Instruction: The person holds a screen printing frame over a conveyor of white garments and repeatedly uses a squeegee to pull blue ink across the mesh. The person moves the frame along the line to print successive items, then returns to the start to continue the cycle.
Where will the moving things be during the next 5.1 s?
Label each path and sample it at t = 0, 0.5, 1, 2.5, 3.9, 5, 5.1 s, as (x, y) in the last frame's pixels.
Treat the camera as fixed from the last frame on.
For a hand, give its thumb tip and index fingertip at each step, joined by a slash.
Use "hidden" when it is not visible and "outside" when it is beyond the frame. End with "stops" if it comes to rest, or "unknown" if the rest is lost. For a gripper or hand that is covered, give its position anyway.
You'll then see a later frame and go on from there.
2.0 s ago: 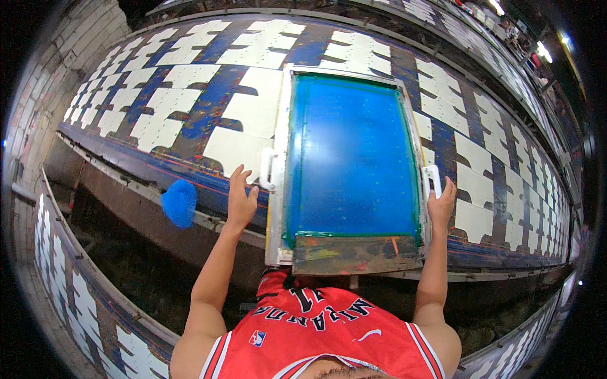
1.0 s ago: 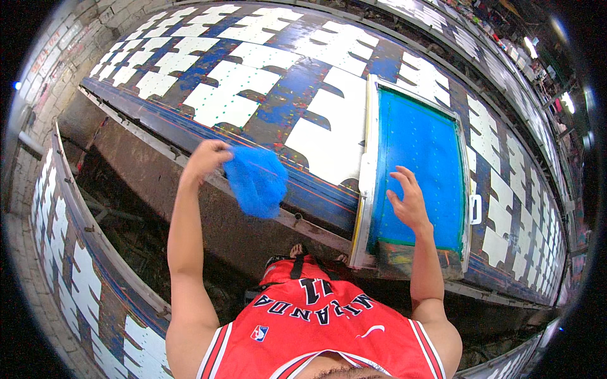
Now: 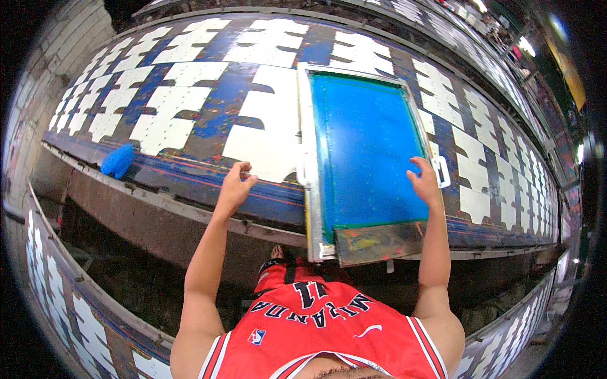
screen printing frame with blue mesh: (368, 156) (372, 161) (371, 158) (276, 117) (280, 128) (282, 133) (283, 132)
paint-stained wooden squeegee: (381, 243) (384, 241) (384, 240) (247, 194) (253, 207) stops
left hand: (253, 177)/(247, 164) (302, 172)/(289, 160) (293, 172)/(284, 161) (194, 112)/(192, 103) (196, 125)/(195, 115) (208, 114)/(205, 110) (210, 113)/(206, 110)
right hand: (408, 174)/(412, 161) (442, 179)/(450, 173) (441, 182)/(439, 173) (362, 159)/(368, 149) (363, 169)/(368, 160) (362, 147)/(365, 152) (363, 146)/(365, 152)

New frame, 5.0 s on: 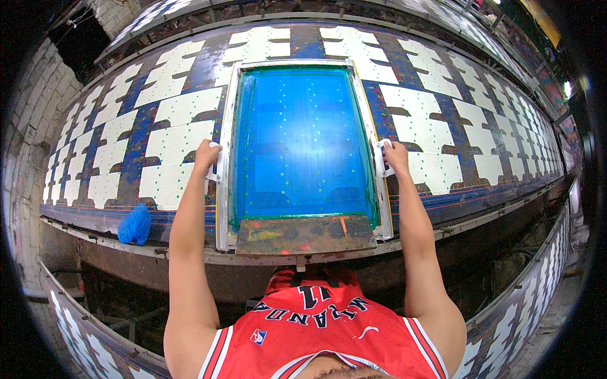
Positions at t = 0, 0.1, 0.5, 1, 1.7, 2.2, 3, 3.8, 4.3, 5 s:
paint-stained wooden squeegee: (305, 235) (305, 235) (305, 235) (305, 235) (305, 235) (305, 235) (305, 235) (308, 218) (312, 233) (309, 163)
right hand: (385, 145)/(388, 148) (386, 143)/(388, 148) (388, 145)/(390, 151) (388, 145)/(391, 151) (387, 146)/(390, 153) (387, 147)/(388, 153) (366, 174)/(372, 162) (316, 227)/(318, 219) (325, 240)/(322, 234) (316, 167)/(316, 162)

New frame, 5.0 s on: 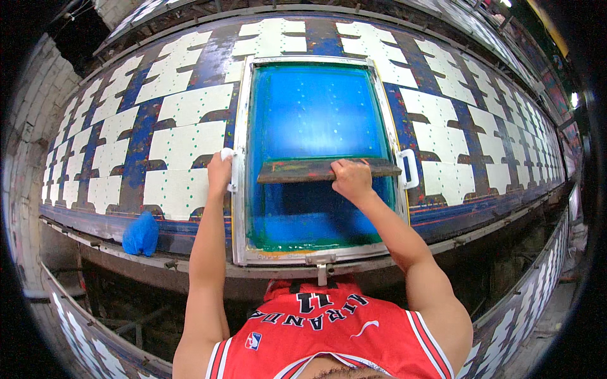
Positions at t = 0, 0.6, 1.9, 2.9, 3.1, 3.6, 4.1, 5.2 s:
screen printing frame with blue mesh: (317, 152) (314, 150) (320, 154) (321, 155) (322, 155) (324, 155) (325, 155) (453, 178)
paint-stained wooden squeegee: (328, 171) (323, 86) (329, 143) (328, 246) (326, 248) (323, 247) (324, 248) (421, 266)
left hand: (230, 157)/(224, 157) (229, 161)/(224, 163) (230, 156)/(223, 158) (228, 152)/(221, 153) (227, 153)/(220, 156) (224, 156)/(215, 158) (225, 157)/(217, 158) (358, 126)/(357, 130)
right hand: (338, 177)/(338, 172) (329, 86)/(329, 85) (339, 144)/(338, 143) (341, 265)/(339, 249) (356, 267)/(345, 244) (405, 177)/(407, 169) (409, 176)/(408, 172) (496, 218)/(495, 212)

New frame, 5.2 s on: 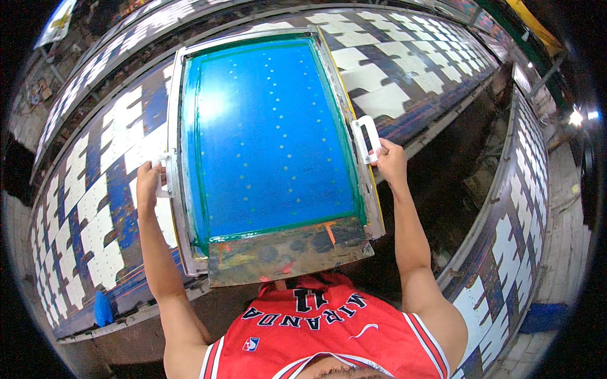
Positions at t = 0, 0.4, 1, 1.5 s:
screen printing frame with blue mesh: (268, 147) (359, 141) (378, 130) (359, 101)
paint-stained wooden squeegee: (289, 252) (359, 239) (377, 217) (381, 178)
left hand: (158, 163)/(162, 165) (239, 132)/(244, 134) (268, 117)/(272, 116) (266, 113)/(263, 105)
right hand: (377, 150)/(373, 144) (442, 162)/(438, 157) (447, 148)/(443, 145) (424, 104)/(421, 103)

